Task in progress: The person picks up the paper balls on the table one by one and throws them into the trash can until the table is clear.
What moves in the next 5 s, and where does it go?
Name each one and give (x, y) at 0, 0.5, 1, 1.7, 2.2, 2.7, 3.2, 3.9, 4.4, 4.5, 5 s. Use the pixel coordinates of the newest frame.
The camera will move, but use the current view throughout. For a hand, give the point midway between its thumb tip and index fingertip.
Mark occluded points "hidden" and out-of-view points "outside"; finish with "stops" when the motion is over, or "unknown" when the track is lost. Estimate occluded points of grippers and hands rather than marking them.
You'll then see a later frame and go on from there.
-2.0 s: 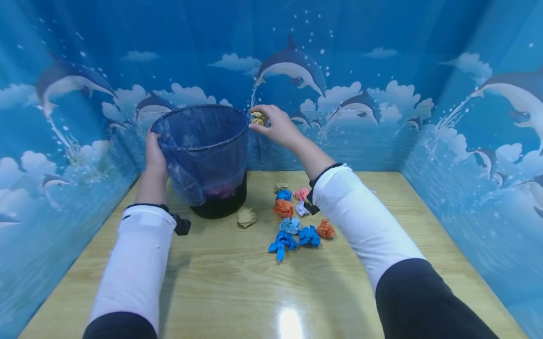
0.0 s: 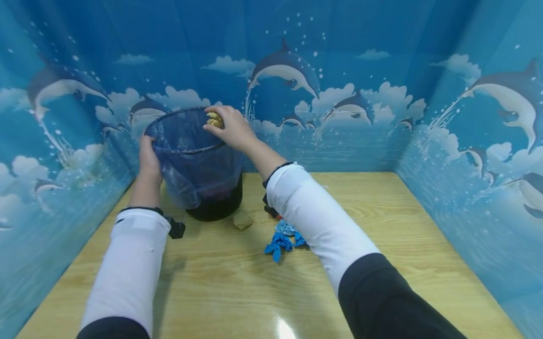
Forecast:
right hand: (202, 118) (203, 117) (212, 113) (241, 112) (271, 124) (286, 144) (288, 164) (286, 181) (286, 186) (286, 187) (285, 192)

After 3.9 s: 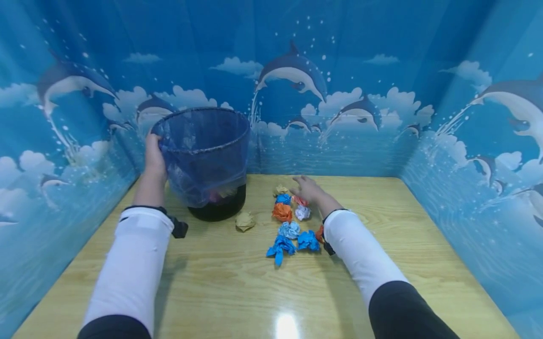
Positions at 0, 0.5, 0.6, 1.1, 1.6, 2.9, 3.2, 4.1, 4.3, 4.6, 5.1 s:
pink crumpled paper ball: (300, 201) (300, 201) (300, 201) (295, 197) (296, 198) (298, 198) (300, 195) (302, 180) (303, 175) (300, 165) (288, 144)
right hand: (290, 184) (290, 189) (290, 190) (289, 195) (291, 197) (296, 199) (297, 197) (298, 180) (298, 174) (294, 166) (283, 145)

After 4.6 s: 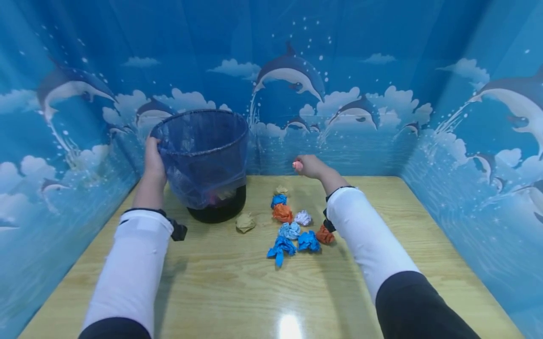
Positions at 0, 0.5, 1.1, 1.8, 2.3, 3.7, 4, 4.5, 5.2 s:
pink crumpled paper ball: (298, 166) (286, 145) (271, 122) (246, 107) (229, 114) hidden hidden hidden hidden
right hand: (293, 166) (281, 145) (265, 121) (236, 104) (220, 112) (217, 109) unknown

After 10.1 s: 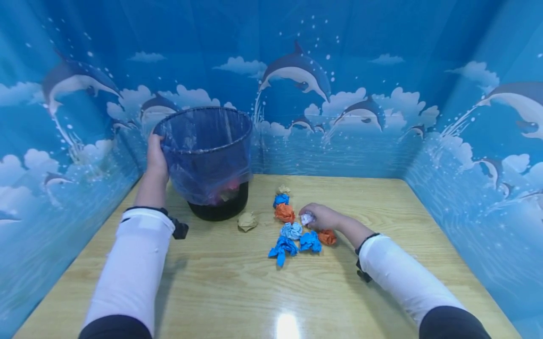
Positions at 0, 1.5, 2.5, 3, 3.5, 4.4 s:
pale lilac crumpled paper ball: (306, 219) (309, 180) (284, 136) (265, 118) (245, 113) (229, 119)
right hand: (303, 221) (303, 179) (277, 136) (258, 118) (236, 110) (220, 118)

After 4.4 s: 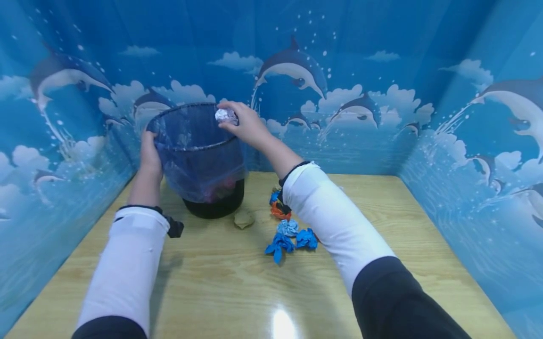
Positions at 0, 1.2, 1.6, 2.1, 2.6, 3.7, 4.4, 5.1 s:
right hand: (215, 115) (240, 109) unknown

